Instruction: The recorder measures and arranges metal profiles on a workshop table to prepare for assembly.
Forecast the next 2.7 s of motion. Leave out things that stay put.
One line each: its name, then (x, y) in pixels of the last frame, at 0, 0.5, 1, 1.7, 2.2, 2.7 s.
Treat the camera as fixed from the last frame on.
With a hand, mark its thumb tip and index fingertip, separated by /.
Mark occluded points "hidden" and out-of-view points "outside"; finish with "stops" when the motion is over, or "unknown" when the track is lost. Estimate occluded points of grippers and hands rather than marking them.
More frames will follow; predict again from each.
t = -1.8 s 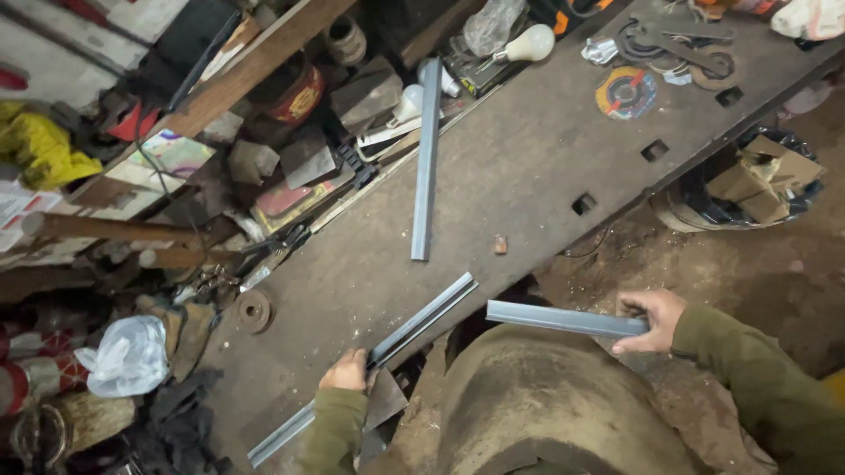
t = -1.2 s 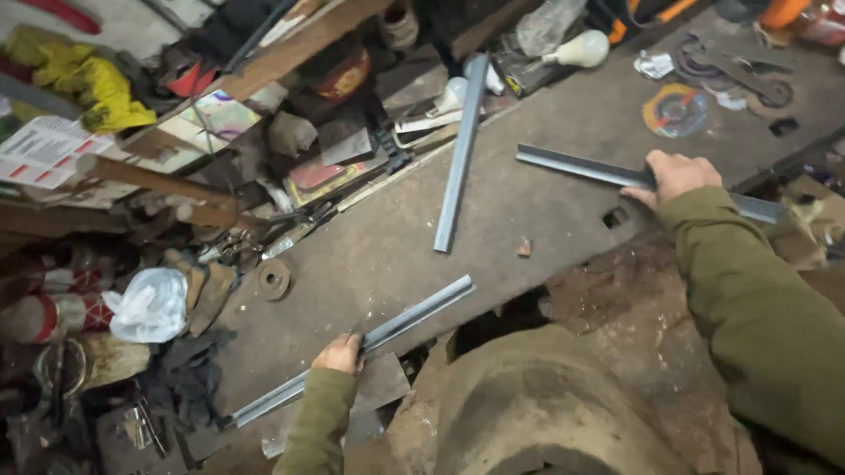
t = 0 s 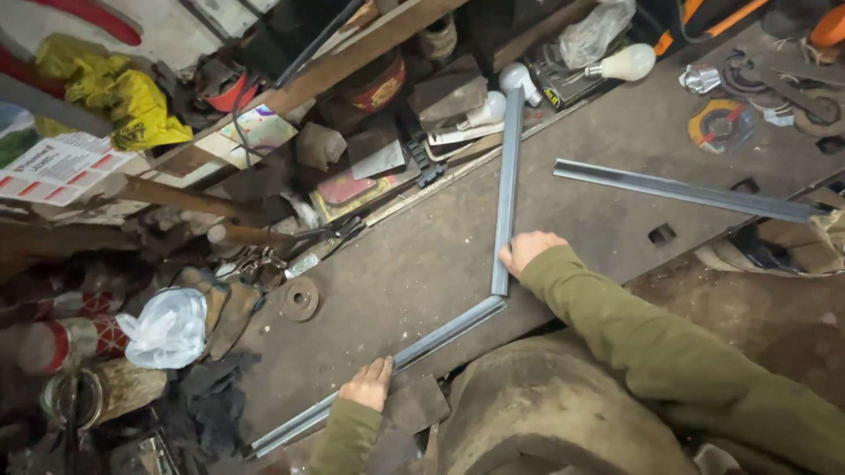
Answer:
left hand: (381, 380)/(386, 356) (380, 377)/(388, 354) (382, 376)/(387, 354) (504, 330)/(482, 295) (503, 319)/(499, 305) (502, 313)/(501, 299)
right hand: (502, 246)/(515, 252) (501, 251)/(512, 258) (504, 250)/(511, 258) (502, 263)/(504, 241) (515, 266)/(512, 251) (518, 257)/(512, 248)

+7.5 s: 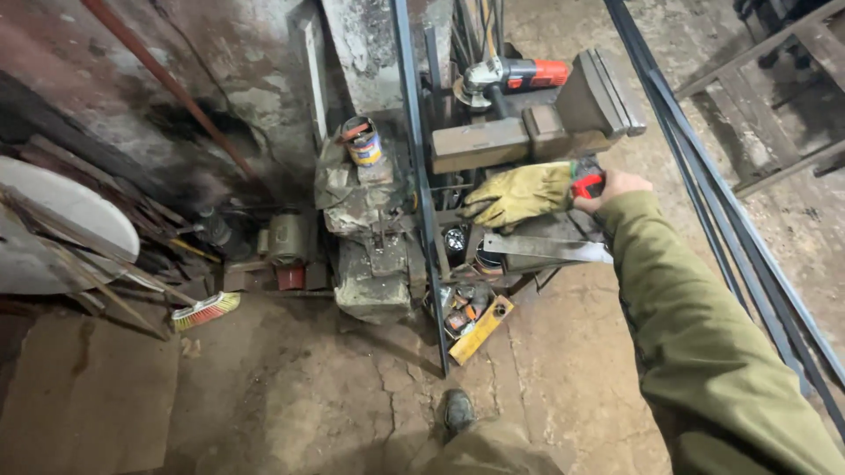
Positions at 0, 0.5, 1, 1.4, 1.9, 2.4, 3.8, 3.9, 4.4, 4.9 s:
red tape measure with yellow blade: (588, 185) (737, 159) (533, 371) (434, 446) outside outside outside outside outside outside
right hand: (575, 205)/(603, 187) (722, 164)/(732, 146) (536, 378)/(526, 365) (434, 446)/(420, 433) (276, 461)/(279, 447) outside outside outside outside outside

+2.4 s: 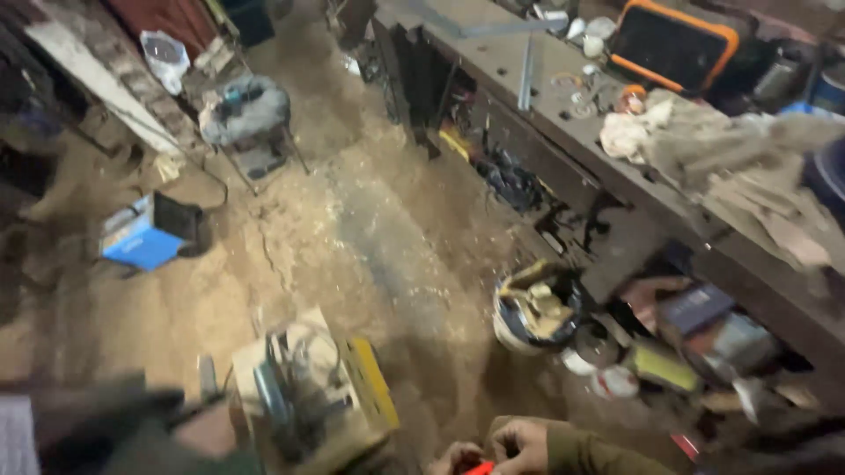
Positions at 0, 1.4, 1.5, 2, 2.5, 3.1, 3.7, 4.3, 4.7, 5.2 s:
gray metal angle profile: (527, 71) (384, 52) (380, 65) (389, 87) (383, 96) (344, 126) (348, 151) (348, 140) (337, 111) (343, 110)
red tape measure with yellow blade: (479, 468) (308, 211) (302, 202) (309, 165) (307, 133) (318, 142) (363, 179) (307, 115) (274, 98) (278, 71)
right hand: (493, 466)/(507, 457) (387, 93)/(403, 92) (393, 94)/(408, 90) (402, 105)/(412, 107) (386, 114)/(396, 116) (352, 147)/(362, 149) (360, 173)/(364, 175) (363, 156)/(364, 162) (357, 129)/(360, 136) (364, 131)/(365, 136)

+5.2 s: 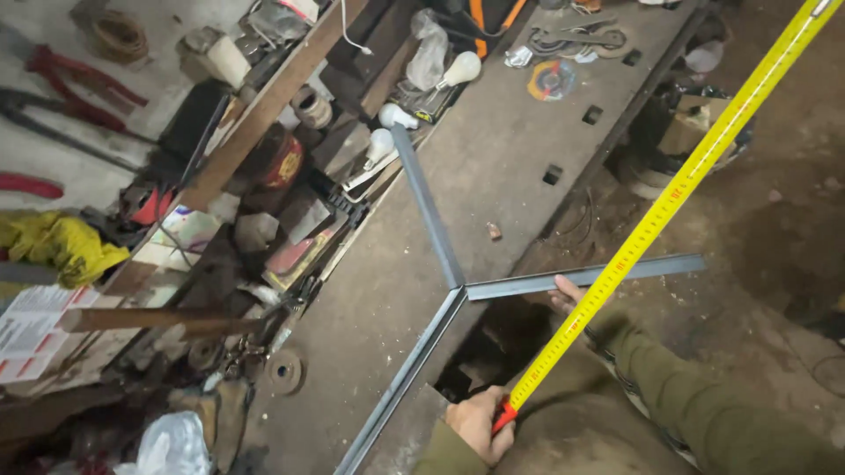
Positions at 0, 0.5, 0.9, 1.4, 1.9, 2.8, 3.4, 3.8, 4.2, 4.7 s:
gray metal angle profile: (585, 277) (584, 276) (587, 271) (581, 265) (583, 264) (576, 266) (571, 265) (570, 265) (578, 267) (587, 274)
red tape measure with yellow blade: (502, 420) (491, 395) (484, 386) (425, 353) (584, 319) (666, 258) (663, 255) (660, 254) (556, 323) (461, 321)
left hand: (512, 427)/(508, 400) (499, 401)/(497, 371) (490, 395)/(488, 366) (430, 364)/(425, 340) (587, 309)/(577, 288) (653, 239)/(629, 243) (649, 238)/(629, 239) (646, 239)/(627, 241) (551, 314)/(536, 293) (362, 340)/(348, 326)
right hand: (561, 281)/(560, 286) (560, 278)/(558, 280) (561, 276)/(562, 276) (558, 271)/(561, 270) (577, 281)/(571, 278) (576, 274)/(548, 275) (564, 281)/(550, 273) (559, 277)/(544, 272) (554, 274)/(551, 273) (560, 278)/(562, 278)

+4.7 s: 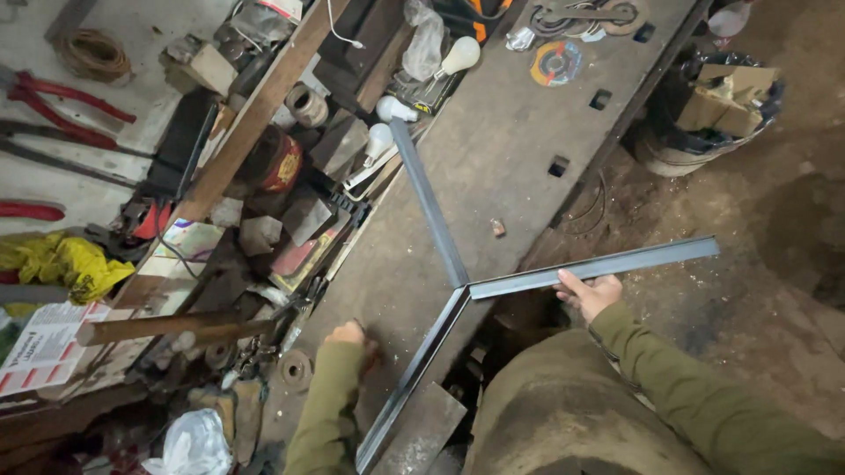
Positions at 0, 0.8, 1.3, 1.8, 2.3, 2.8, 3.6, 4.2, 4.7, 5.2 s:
gray metal angle profile: (429, 203) (429, 203) (429, 203) (434, 197) (435, 194) (436, 197) (445, 193) (436, 200) stops
red tape measure with yellow blade: (459, 327) (359, 323) (353, 329) (353, 329) (353, 329) (353, 329) (353, 329) (353, 324) (353, 326) (461, 355)
left hand: (365, 343)/(351, 329) (379, 326)/(346, 309) (440, 245)/(412, 229) (464, 246)/(440, 219) (465, 244)/(442, 216) (466, 244)/(444, 217) (467, 245)/(444, 219) (380, 329)/(343, 297) (374, 330)/(357, 311) (446, 346)/(483, 321)

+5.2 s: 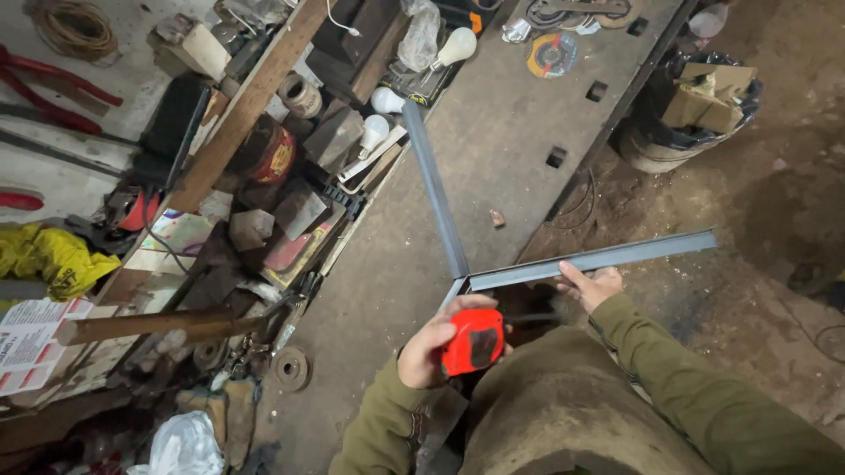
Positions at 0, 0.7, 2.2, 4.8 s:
gray metal angle profile: (591, 260) (588, 258) (593, 261) (567, 254)
red tape measure with yellow blade: (473, 340) (506, 394) (475, 459) hidden
left hand: (456, 332)/(489, 308) (495, 412)/(495, 372) outside/(513, 470) (207, 198)/(249, 152)
right hand: (566, 265)/(566, 266) (566, 263)/(569, 261) (567, 267)/(566, 265) (549, 258)/(550, 258)

